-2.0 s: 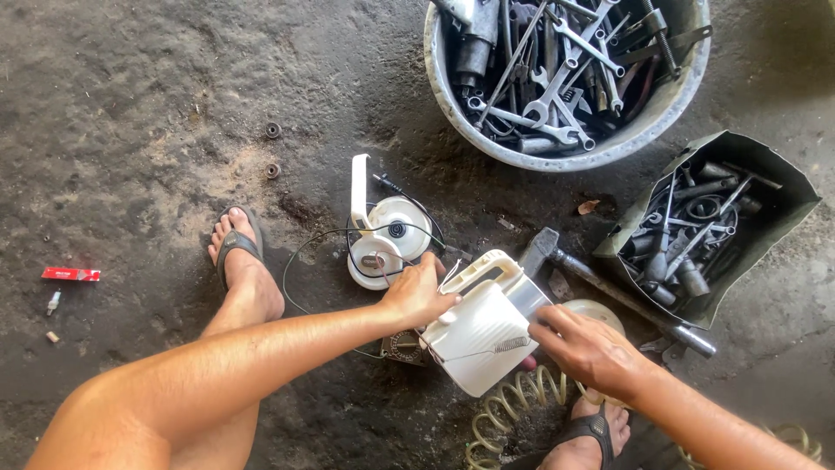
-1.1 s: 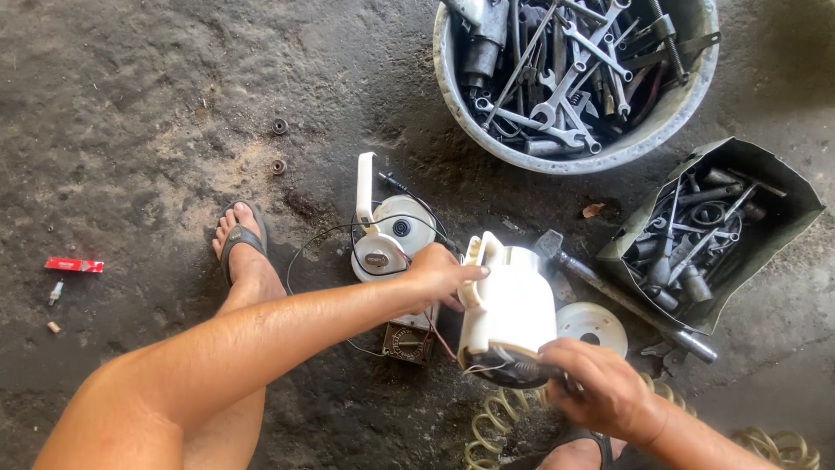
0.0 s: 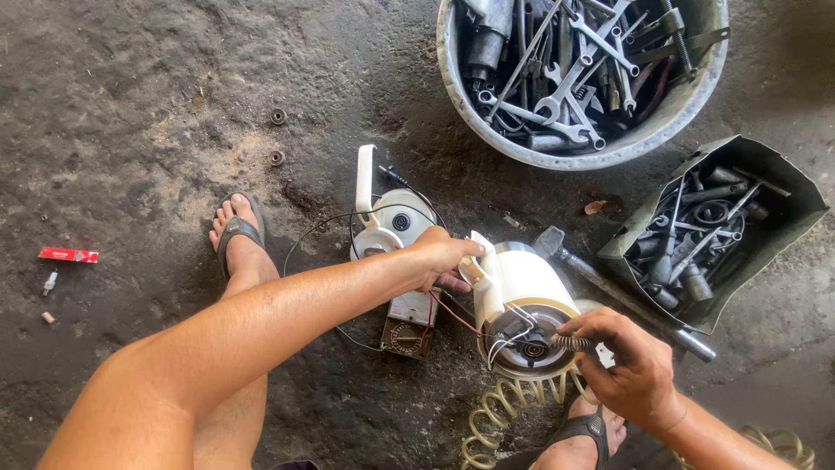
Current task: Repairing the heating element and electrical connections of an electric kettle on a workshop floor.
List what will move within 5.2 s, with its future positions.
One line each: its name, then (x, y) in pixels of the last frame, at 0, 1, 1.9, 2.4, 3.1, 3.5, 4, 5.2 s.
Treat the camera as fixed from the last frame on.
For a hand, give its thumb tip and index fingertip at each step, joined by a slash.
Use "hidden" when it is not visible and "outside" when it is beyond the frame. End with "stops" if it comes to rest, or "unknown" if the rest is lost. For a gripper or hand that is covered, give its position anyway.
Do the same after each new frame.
right hand: (580, 353)/(581, 333) (566, 348)/(565, 330) (564, 345)/(564, 331) (567, 351)/(564, 331) (569, 345)/(569, 331) (561, 342)/(563, 331) (568, 347)/(567, 329) (566, 353)/(565, 336)

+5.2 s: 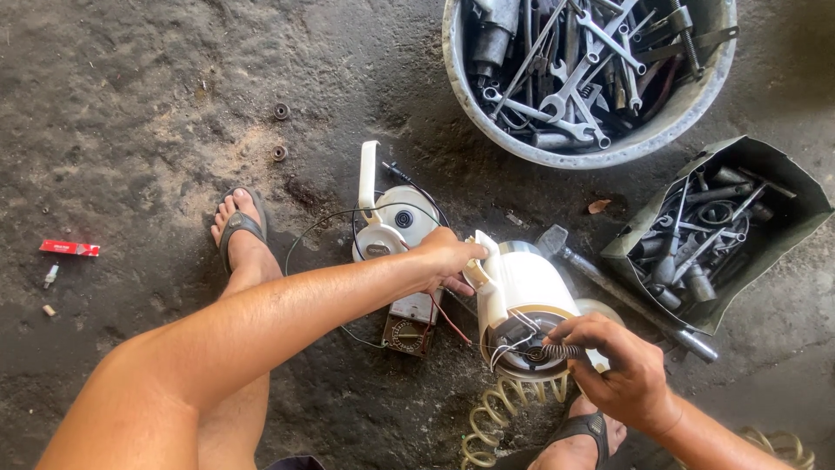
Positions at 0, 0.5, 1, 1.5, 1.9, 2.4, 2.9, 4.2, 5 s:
white electric kettle body: (524, 311) (526, 310) (524, 310) (524, 312) (524, 312) (525, 312) (507, 318) (510, 307) (508, 316)
test probe with metal spring and red lead: (569, 351) (563, 352) (563, 351) (564, 351) (564, 349) (564, 350) (554, 347) (550, 352) (566, 327)
left hand: (485, 250)/(468, 254) (486, 250)/(471, 255) (485, 251)/(472, 256) (484, 252)/(472, 257) (484, 252)/(471, 258) (484, 254)/(474, 258) (470, 255)/(460, 263) (471, 242)/(458, 238) (483, 254)/(465, 241)
right hand: (570, 356)/(570, 340) (566, 354)/(565, 335) (563, 354)/(563, 338) (562, 354)/(562, 335) (563, 354)/(561, 336) (563, 354)/(562, 335) (564, 349)/(562, 337) (566, 348)/(555, 328) (565, 333)/(558, 312)

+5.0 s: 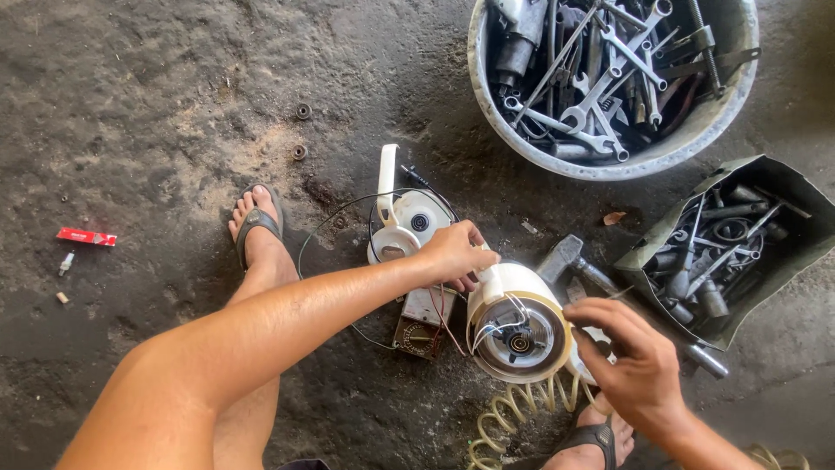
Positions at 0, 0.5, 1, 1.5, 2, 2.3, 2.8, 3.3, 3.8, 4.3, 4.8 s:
test probe with metal spring and red lead: (578, 334) (569, 326) hidden hidden hidden hidden hidden hidden hidden (588, 355) (556, 349)
left hand: (494, 258)/(476, 245) (493, 259)/(475, 243) (495, 261)/(477, 246) (495, 262)/(477, 246) (496, 263)/(478, 246) (497, 262)/(477, 245) (498, 263)/(478, 246) (499, 263)/(479, 245) (501, 263)/(480, 246) (503, 261)/(485, 245) (513, 283)/(486, 259)
right hand: (577, 340)/(570, 318) (575, 333)/(570, 313) (571, 359)/(564, 336) (564, 381)/(550, 352) (565, 367)/(546, 341) (568, 356)/(553, 336) (561, 371)/(548, 347) (562, 364)/(550, 343) (571, 361)/(558, 341) (578, 337)/(577, 326) (561, 325)/(545, 315)

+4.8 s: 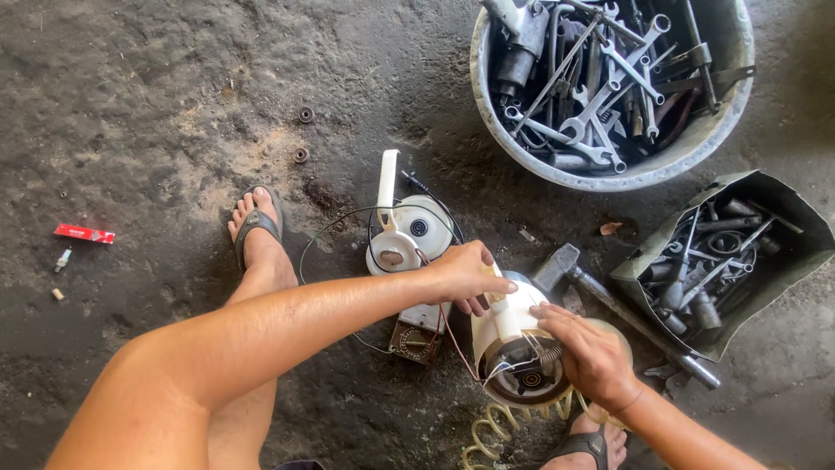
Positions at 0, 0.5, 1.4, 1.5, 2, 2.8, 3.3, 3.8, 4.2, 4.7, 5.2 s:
white electric kettle body: (519, 337) (520, 338) (521, 336) (519, 336) (523, 337) (528, 326) stops
test probe with metal spring and red lead: (553, 354) (554, 359) (555, 349) (555, 348) (556, 342) (552, 302) (593, 328) (611, 376) (600, 366) (589, 365) (586, 363)
black multimeter probe with lead: hidden (466, 259) (465, 262) (465, 261) (465, 243) (506, 289) (518, 291) (519, 294) (521, 296) stops
left hand: (511, 288)/(484, 264) (463, 253)/(470, 228) (458, 257)/(448, 248) (462, 255)/(448, 252) (461, 230)/(442, 222) (499, 303)/(511, 281) (504, 296)/(518, 282) (512, 284)/(513, 279) (509, 288)/(515, 281) (505, 290)/(515, 282) (502, 295)/(515, 285)
right hand: (558, 330)/(542, 320) (564, 336)/(545, 323) (558, 328)/(542, 311) (561, 328)/(543, 310) (560, 326)/(544, 307) (552, 299)/(544, 277) (600, 315)/(584, 298) (616, 353)/(596, 335) (606, 357)/(581, 335) (600, 357)/(576, 332) (593, 356)/(572, 331)

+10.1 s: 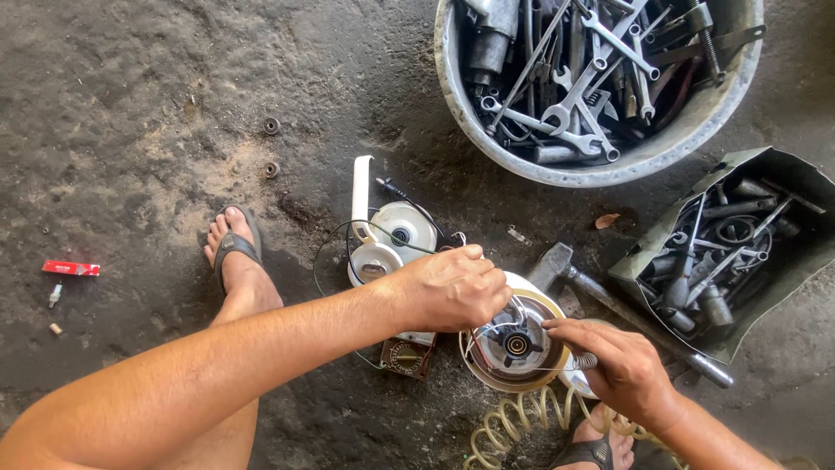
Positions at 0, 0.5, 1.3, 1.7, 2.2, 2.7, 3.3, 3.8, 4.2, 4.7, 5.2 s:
black multimeter probe with lead: (509, 305) (507, 304) (506, 304) (506, 304) (507, 304) (506, 303) (505, 303) (507, 302) (506, 303) (498, 309) (492, 313)
left hand: (493, 299)/(493, 289) (488, 296)/(490, 286) (487, 298)/(491, 287) (487, 298)/(493, 289) (489, 299)/(494, 290) (485, 296)/(488, 288) (485, 298)/(491, 289) (484, 297)/(492, 288) (485, 297)/(491, 288) (480, 303)/(478, 294) (472, 301)/(477, 291)

